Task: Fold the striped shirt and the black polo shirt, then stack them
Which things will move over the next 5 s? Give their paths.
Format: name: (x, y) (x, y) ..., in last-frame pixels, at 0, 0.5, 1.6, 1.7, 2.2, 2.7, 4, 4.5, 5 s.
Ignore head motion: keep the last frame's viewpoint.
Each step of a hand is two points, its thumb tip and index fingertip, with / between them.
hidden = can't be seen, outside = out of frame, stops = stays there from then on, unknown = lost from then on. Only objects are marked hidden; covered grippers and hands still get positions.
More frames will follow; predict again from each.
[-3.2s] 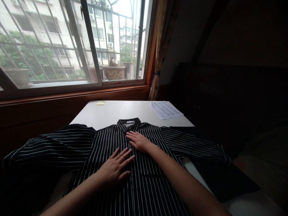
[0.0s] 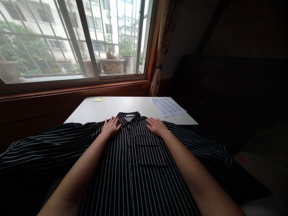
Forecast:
left hand: (121, 125)/(119, 118) (122, 152)/(124, 140) (72, 201)/(83, 186) (70, 203)/(83, 188) (64, 210)/(78, 193) (119, 145)/(115, 136) (111, 127)/(106, 121) (110, 127)/(106, 121) (122, 127)/(119, 121)
right hand: (147, 126)/(146, 119) (157, 150)/(155, 139) (192, 179)/(185, 165) (193, 181)/(187, 166) (199, 183)/(191, 168) (145, 146)/(147, 136) (152, 127)/(154, 121) (157, 128)/(159, 122) (145, 125)/(147, 118)

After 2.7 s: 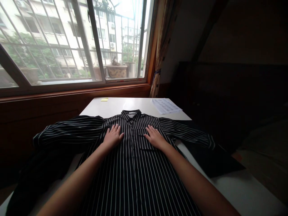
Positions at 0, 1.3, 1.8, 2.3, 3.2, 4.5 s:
left hand: (123, 134)/(121, 127) (117, 121)/(112, 117) (116, 121)/(112, 117) (126, 121)/(124, 116) unknown
right hand: (145, 134)/(147, 128) (151, 122)/(154, 117) (156, 122)/(158, 118) (145, 120)/(147, 115) (156, 121)/(157, 117) (207, 136)/(211, 137)

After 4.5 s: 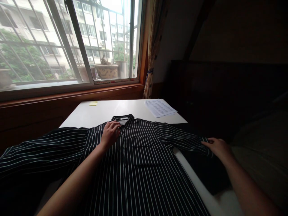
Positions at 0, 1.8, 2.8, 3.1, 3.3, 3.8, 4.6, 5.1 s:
left hand: (119, 130)/(121, 126) (128, 141)/(131, 136) (137, 164)/(142, 152) (140, 179)/(148, 159) (133, 171)/(144, 161) (134, 177)/(142, 166) (133, 164)/(136, 151) (131, 165)/(135, 150)
right hand: (204, 140)/(207, 141) (128, 151)/(123, 142) (166, 149)/(161, 146) (150, 139)/(150, 131) (144, 139)/(144, 131) (144, 141)/(142, 133) (144, 130)/(148, 124) (148, 130)/(149, 124)

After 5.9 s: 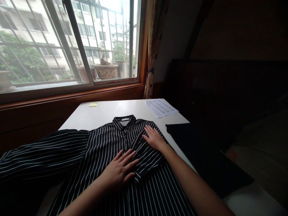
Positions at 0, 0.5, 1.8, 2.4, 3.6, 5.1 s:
right hand: (143, 135)/(145, 128) (149, 129)/(150, 123) (153, 129)/(151, 122) (157, 141)/(155, 131) (149, 127)/(150, 121) (145, 126)/(147, 120)

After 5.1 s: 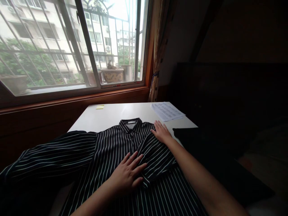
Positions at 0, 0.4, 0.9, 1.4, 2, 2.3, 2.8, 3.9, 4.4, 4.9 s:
left hand: (143, 179)/(148, 164) (138, 166)/(141, 151) (113, 145)/(108, 137) (113, 133)/(107, 128) (125, 133)/(120, 127) (123, 131)/(119, 125) (122, 130)/(118, 124) unknown
right hand: (151, 129)/(154, 123) (150, 137)/(153, 130) stops

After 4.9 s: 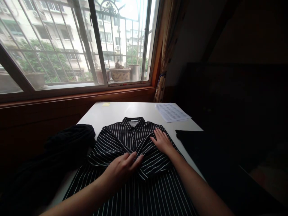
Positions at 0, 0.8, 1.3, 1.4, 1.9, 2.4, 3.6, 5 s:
left hand: (127, 167)/(143, 157) (90, 165)/(95, 151) (89, 165)/(96, 155) (88, 166)/(97, 158) (97, 164)/(105, 159) (119, 135)/(117, 128) (113, 151)/(113, 139) (123, 129)/(120, 124)
right hand: (151, 137)/(155, 130) (131, 161)/(132, 150) (139, 146)/(137, 140) (140, 148)/(139, 143) (141, 163)/(138, 153) (143, 166)/(138, 154) (123, 187)/(119, 166) (145, 129)/(147, 124)

